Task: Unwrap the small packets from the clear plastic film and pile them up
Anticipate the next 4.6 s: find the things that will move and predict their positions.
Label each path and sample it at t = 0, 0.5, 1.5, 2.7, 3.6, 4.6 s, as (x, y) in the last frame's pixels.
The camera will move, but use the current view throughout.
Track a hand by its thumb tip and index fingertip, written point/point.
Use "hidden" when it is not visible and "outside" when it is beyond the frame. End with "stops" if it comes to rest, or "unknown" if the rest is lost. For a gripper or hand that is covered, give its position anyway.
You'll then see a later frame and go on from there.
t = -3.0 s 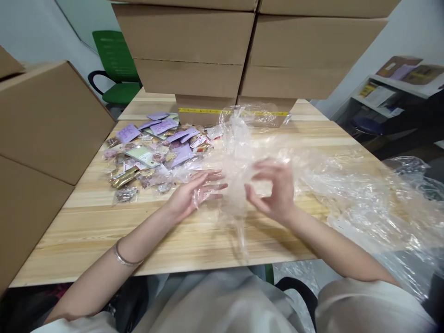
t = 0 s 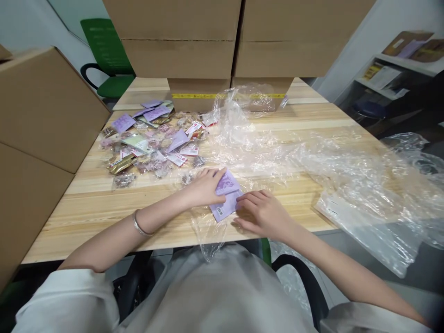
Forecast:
purple paper packets: (225, 195) (222, 185) (224, 192) (221, 185) (220, 195) (220, 199)
clear plastic film sheet: (219, 208) (219, 208) (221, 204) (219, 184) (218, 194) (221, 194)
left hand: (226, 198)/(227, 171) (209, 176)/(216, 155) (196, 229)/(207, 223) (202, 207)/(216, 199) (200, 191)/(199, 202) (203, 211)/(219, 194)
right hand: (236, 218)/(238, 208) (210, 211)/(221, 190) (260, 206)/(253, 207) (250, 204)/(236, 190) (246, 186)/(241, 191) (252, 175)/(263, 165)

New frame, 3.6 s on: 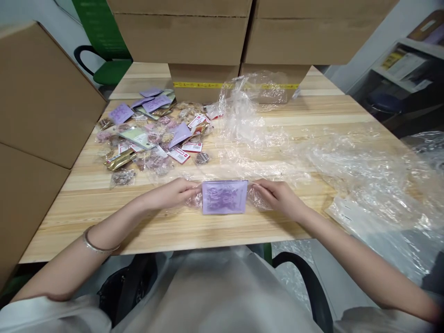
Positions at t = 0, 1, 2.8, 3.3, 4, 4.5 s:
purple paper packets: (225, 197) (224, 200) (210, 188) (213, 199) (222, 195) (212, 195)
clear plastic film sheet: (223, 196) (225, 195) (195, 189) (193, 192) (219, 192) (212, 193)
left hand: (204, 192)/(203, 204) (207, 212)/(223, 195) unknown
right hand: (254, 188)/(248, 193) (260, 176)/(272, 164) (212, 192)/(198, 180) (214, 199)/(201, 188) (224, 193)/(217, 166) (223, 215)/(210, 190)

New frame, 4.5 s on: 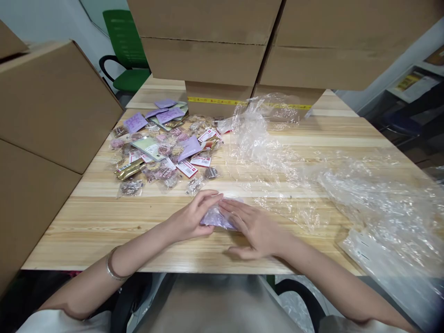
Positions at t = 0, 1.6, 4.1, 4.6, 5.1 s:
purple paper packets: (219, 215) (319, 112) stops
clear plastic film sheet: (219, 214) (319, 112) stops
clear plastic film sheet: (260, 131) (260, 131) (208, 220) (205, 201) (223, 217)
left hand: (211, 223)/(223, 198) (210, 187)/(214, 183) (186, 155)/(180, 164) (162, 140)/(166, 145) (178, 152)/(177, 164)
right hand: (229, 239)/(217, 211) (295, 118)/(297, 126) (277, 190)/(265, 189) (288, 164)/(272, 173) (302, 194)/(308, 203)

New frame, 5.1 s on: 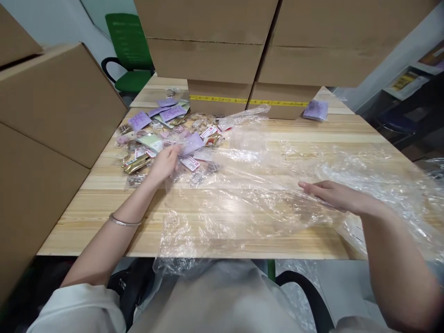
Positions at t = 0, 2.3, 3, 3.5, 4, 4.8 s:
silver foil pouches with green label: hidden hidden (191, 95) (249, 168) (234, 207) (243, 204)
clear plastic film sheet: (225, 203) (222, 223) (222, 223) (222, 223) (222, 223) (232, 225)
left hand: (182, 146)/(181, 158) (210, 139)/(204, 129) (193, 86)/(187, 85) (242, 167)/(232, 143) (229, 201)/(230, 192) (256, 228)/(257, 203)
right hand: (299, 184)/(305, 193) (244, 192)/(242, 174) (256, 169)/(251, 154) (247, 184)/(253, 151) (239, 202)/(228, 183) (293, 235)/(283, 233)

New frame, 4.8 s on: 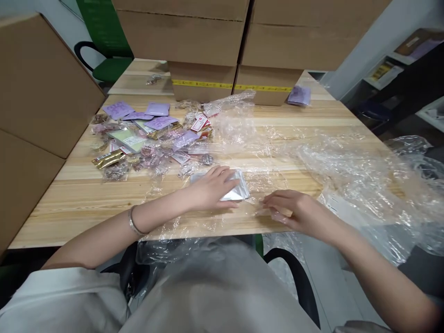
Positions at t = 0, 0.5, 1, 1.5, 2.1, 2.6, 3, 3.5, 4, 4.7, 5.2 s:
silver foil pouches with green label: (228, 186) (221, 184) (221, 184) (224, 182) (228, 191) (227, 199) (227, 200) (226, 198) (224, 202) (211, 192) (215, 190)
clear plastic film sheet: (219, 208) (219, 192) (215, 185) (222, 183) (222, 192) (227, 197) (228, 199) (226, 198) (225, 202) (218, 191) (216, 190)
left hand: (238, 206)/(240, 184) (178, 209)/(187, 202) (162, 178)/(156, 170) (187, 188)/(206, 182) (182, 190)/(195, 199) (184, 191)/(190, 188) (195, 228)/(204, 203) (178, 204)/(191, 198) (187, 210)/(203, 200) (181, 183)/(176, 179) (189, 202)/(203, 189)
right hand: (273, 210)/(264, 209) (259, 172)/(267, 184) (260, 172)/(272, 171) (263, 186)/(246, 179) (272, 185)/(272, 195) (263, 184)/(261, 183) (269, 202)/(252, 186) (263, 198)/(260, 201) (266, 202)/(262, 209) (259, 169)/(271, 173) (267, 187)/(260, 192)

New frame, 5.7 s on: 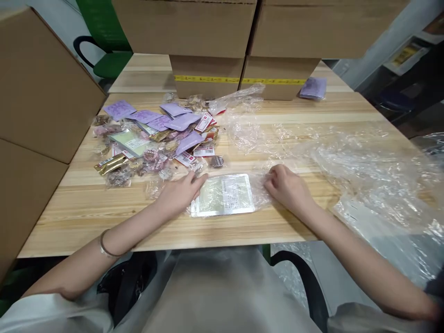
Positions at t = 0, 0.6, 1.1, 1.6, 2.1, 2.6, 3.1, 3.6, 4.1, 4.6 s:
silver foil pouches with green label: (223, 195) (224, 194) (210, 191) (212, 194) (215, 192) (237, 193) (244, 182) (245, 137) (260, 135) hidden
clear plastic film sheet: (223, 194) (228, 194) (199, 192) (197, 194) (215, 191) (237, 193) (244, 182) (245, 137) (260, 135) hidden
crumpled clear plastic film: hidden (330, 85) (330, 85) (330, 85) (330, 85) (330, 85) (336, 76) (309, 127) (315, 148) (315, 148)
left hand: (195, 186)/(203, 176) (228, 215)/(236, 198) (227, 214)/(223, 208) (169, 216)/(170, 209) (219, 227)/(224, 197) (217, 195)/(227, 187) (231, 192)/(235, 181) (242, 138)/(236, 139) (254, 135)/(248, 133) (242, 146)/(243, 144)
right hand: (270, 178)/(272, 172) (284, 185)/(293, 187) (221, 184)/(217, 183) (222, 202)/(209, 192) (225, 197)/(222, 185) (241, 206)/(227, 182) (311, 91)/(331, 77) (295, 120)/(294, 116) (290, 115)/(269, 121) unknown

